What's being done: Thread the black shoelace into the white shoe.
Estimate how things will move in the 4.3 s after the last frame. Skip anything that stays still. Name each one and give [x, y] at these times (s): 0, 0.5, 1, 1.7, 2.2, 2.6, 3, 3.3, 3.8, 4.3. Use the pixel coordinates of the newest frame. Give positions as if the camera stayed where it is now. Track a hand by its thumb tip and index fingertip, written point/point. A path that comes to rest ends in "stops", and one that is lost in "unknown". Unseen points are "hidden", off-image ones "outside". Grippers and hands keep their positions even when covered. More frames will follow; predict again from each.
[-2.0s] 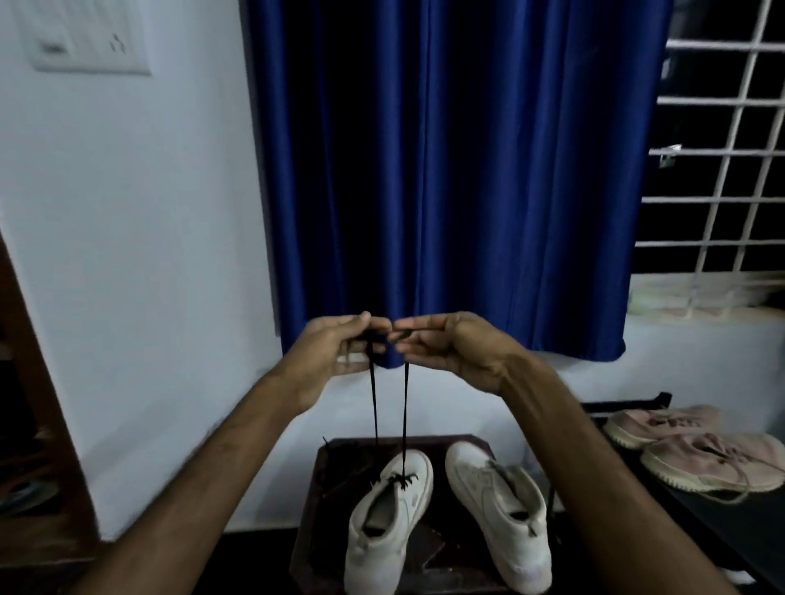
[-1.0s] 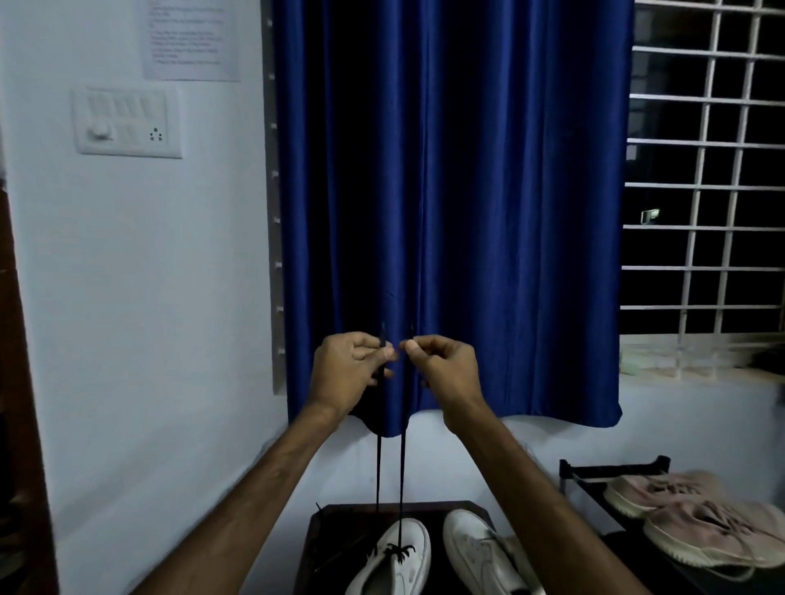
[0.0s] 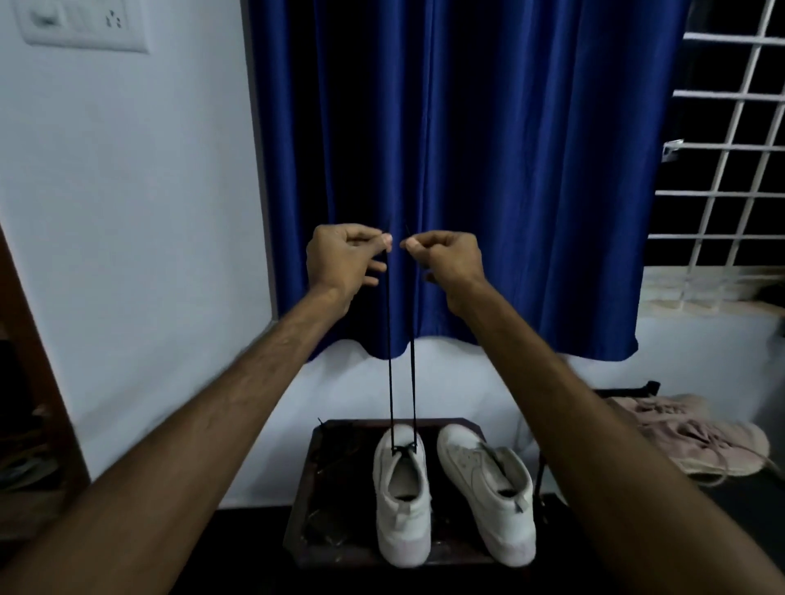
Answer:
white shoe: [402, 493] [403, 499] [403, 499] [403, 499] [411, 500] [399, 507] stops
black shoelace: [412, 368] [408, 362] [404, 396] [428, 434] [435, 441] [396, 452] [400, 461] [393, 461] [400, 467] [397, 468]
left hand: [389, 233]/[384, 235] [383, 253]/[392, 262] [412, 351]/[413, 354] [408, 444]/[405, 446] [413, 465]/[409, 472] [380, 457]/[378, 461] [379, 467]/[394, 468] [387, 466]/[385, 471] [401, 467]/[388, 471] [394, 468]/[384, 467]
right hand: [409, 240]/[405, 242] [405, 254]/[398, 256] [426, 348]/[410, 360] [441, 395]/[438, 402] [448, 411]/[449, 421] [393, 455]/[390, 470] [402, 488]/[394, 474] [412, 486]/[408, 496] [436, 463]/[420, 455] [415, 478]/[404, 484]

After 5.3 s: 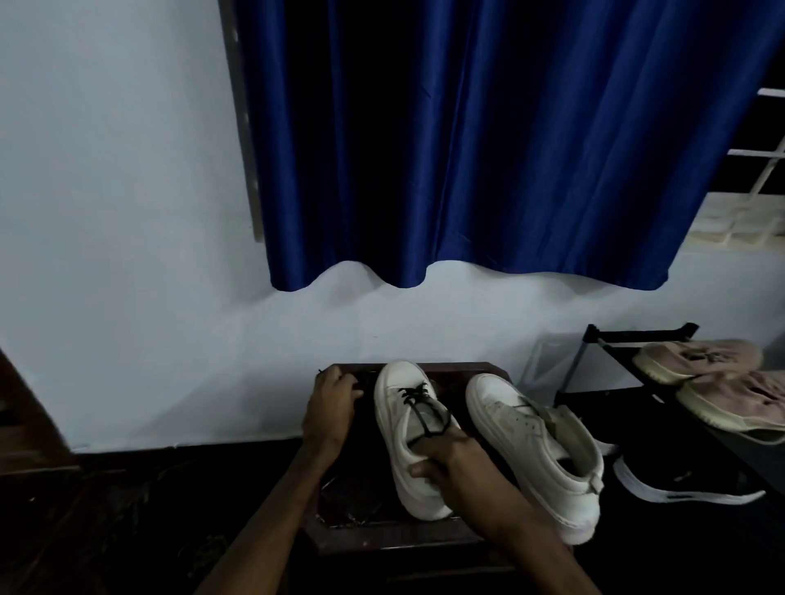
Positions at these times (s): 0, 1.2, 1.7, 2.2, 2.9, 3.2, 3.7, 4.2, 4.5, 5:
white shoe: [413, 438] [427, 430] stops
white shoe: [540, 454] [480, 450] [469, 445] [467, 455] [467, 455] [467, 455] [467, 455] [467, 455] [466, 459] [461, 465]
black shoelace: [348, 384] [440, 377] [440, 379] [477, 354] [467, 356] [532, 376] [502, 376] [503, 371] [503, 369] [485, 365]
left hand: [358, 392]/[352, 386] [440, 386]/[443, 382] [442, 387]/[445, 378] [471, 362]/[475, 349] [444, 366]/[450, 353] [457, 370]/[495, 349] [421, 280]/[436, 292] [444, 372]/[437, 361] [483, 403]/[490, 402] [480, 413]/[493, 411]
right hand: [419, 463]/[413, 472] [500, 438]/[506, 465] [498, 435]/[493, 440] [515, 362]/[500, 362] [519, 335]/[520, 326] [622, 264]/[622, 256] [595, 351]/[586, 356] [513, 421]/[518, 422] [505, 414]/[505, 417] [505, 414]/[502, 410]

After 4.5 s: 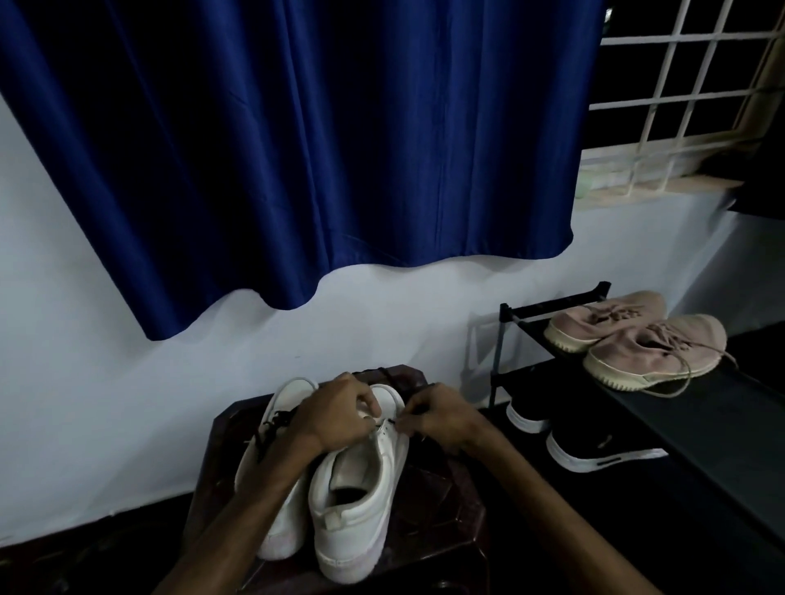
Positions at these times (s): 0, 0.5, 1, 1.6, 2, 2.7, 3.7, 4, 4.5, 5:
white shoe: [358, 485] [360, 490] [355, 485] [361, 481] [364, 496] [361, 506] [370, 507] [375, 508] [395, 497] [394, 499]
black shoelace: [390, 378] [376, 377] [381, 380] [373, 379] [368, 381] [369, 387] [356, 392] [362, 415] [363, 434] [320, 422]
left hand: [373, 419]/[378, 417] [375, 429]/[386, 425] [365, 413]/[363, 418] [372, 420]/[351, 412] [346, 427]/[331, 439] [344, 444]/[345, 442] [335, 439]/[346, 445] [356, 429]/[357, 431] [319, 433]/[325, 442] [222, 378]/[218, 367]
right hand: [397, 426]/[398, 429] [402, 424]/[401, 420] [392, 415]/[392, 406] [384, 411]/[376, 413] [368, 405]/[363, 414] [356, 436]/[370, 416] [367, 430]/[369, 415] [358, 410]/[359, 407] [378, 468]/[389, 423] [368, 465]/[390, 418]

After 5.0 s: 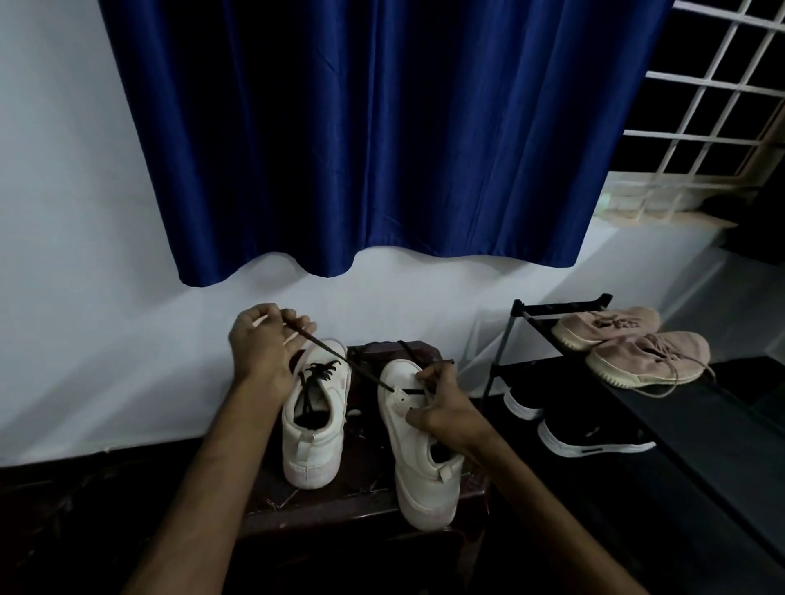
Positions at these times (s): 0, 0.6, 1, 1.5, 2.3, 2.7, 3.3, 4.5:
black shoelace: [365, 372] [393, 387] [382, 377] [394, 388] [358, 371] [397, 392] [395, 389] [407, 390]
left hand: [282, 320]/[282, 310] [381, 370]/[375, 392] [332, 323]/[334, 338] [397, 383]/[381, 377] [262, 303]/[240, 309] [390, 390]/[378, 381] [393, 384]/[377, 385] [383, 366]/[363, 383]
right hand: [403, 415]/[420, 380] [398, 412]/[421, 374] [397, 411]/[422, 375] [411, 391]/[427, 376] [408, 395]/[423, 389] [405, 397]/[417, 401] [421, 387]/[415, 385] [441, 395]/[435, 403]

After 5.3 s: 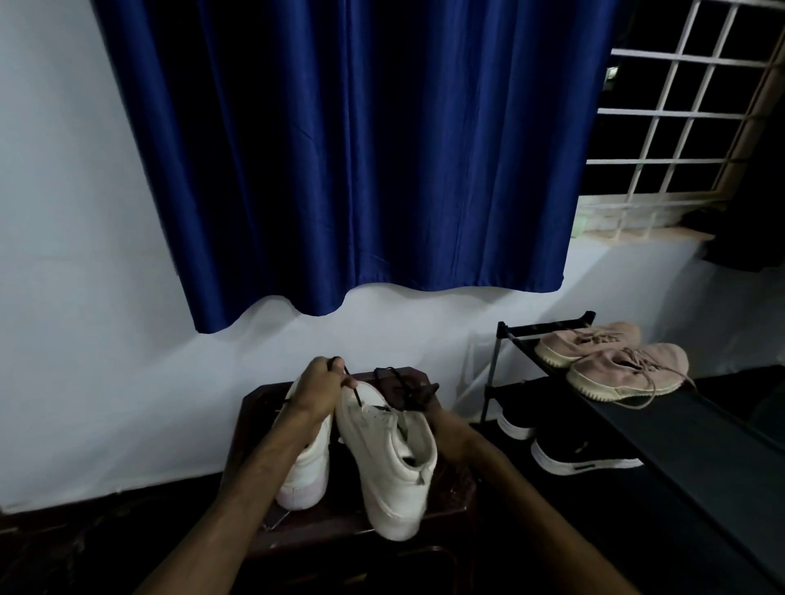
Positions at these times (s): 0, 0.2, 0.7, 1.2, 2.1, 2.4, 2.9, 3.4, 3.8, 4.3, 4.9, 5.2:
white shoe: [390, 458] [370, 455] [371, 459] [368, 455] [373, 457] [392, 456] [385, 455] [380, 455] [381, 458] [394, 452] stops
black shoelace: [372, 401] [371, 406] [365, 402] [344, 399] [350, 406] [365, 401] [365, 409] [364, 407] [364, 406] [391, 406] [361, 296] [353, 229]
left hand: [338, 362]/[344, 380] [344, 370]/[349, 379] [341, 370]/[346, 380] [308, 332]/[306, 342] [326, 382]/[317, 382] [351, 395]/[336, 391] [337, 395]/[328, 398] [346, 399]/[337, 404] [337, 391]/[330, 393] [297, 324]/[304, 337] [314, 132]/[343, 96] [339, 40]/[359, 14]
right hand: [411, 436]/[411, 432] [423, 362]/[423, 390] [362, 416]/[364, 404] [375, 420]/[378, 398] [386, 419]/[380, 403] [392, 409]/[375, 379] [407, 414]/[383, 415] [401, 410]/[380, 413] [396, 406]/[380, 408] [438, 333]/[451, 354] [424, 152]/[408, 98] [419, 28]/[414, 93]

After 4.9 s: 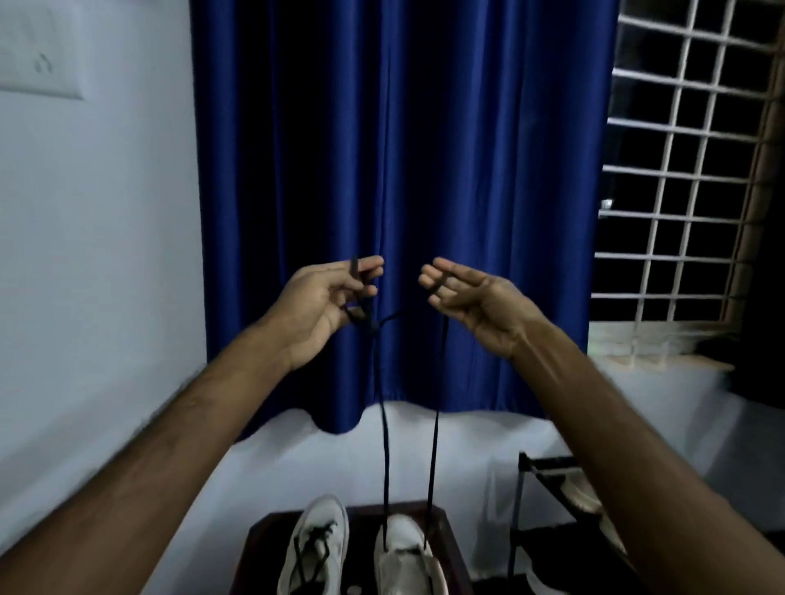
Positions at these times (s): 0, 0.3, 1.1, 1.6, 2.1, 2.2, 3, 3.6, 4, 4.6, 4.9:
white shoe: [408, 562] [408, 562] [408, 562] [408, 562] [408, 562] [408, 562] outside outside hidden hidden hidden
black shoelace: [385, 429] [382, 368] [415, 130] [425, 118] [388, 553] [399, 549] [414, 541] [457, 480] [419, 288] [438, 99] [437, 92]
left hand: [356, 292]/[380, 267] [381, 235]/[397, 218] [413, 98]/[409, 91] [430, 83]/[422, 87] [357, 387]/[358, 397] [377, 448]/[374, 457] [407, 541]/[414, 538] [379, 425]/[388, 417] [382, 187]/[392, 184] [433, 68]/[433, 73] [434, 58]/[432, 66]
right hand: [443, 304]/[431, 265] [440, 221]/[435, 262] [459, 100]/[436, 108] [458, 77]/[439, 77] [478, 438]/[455, 439] [466, 493]/[461, 502] [430, 531]/[433, 515] [437, 402]/[435, 388] [423, 175]/[410, 177] [445, 70]/[441, 65] [445, 60]/[438, 59]

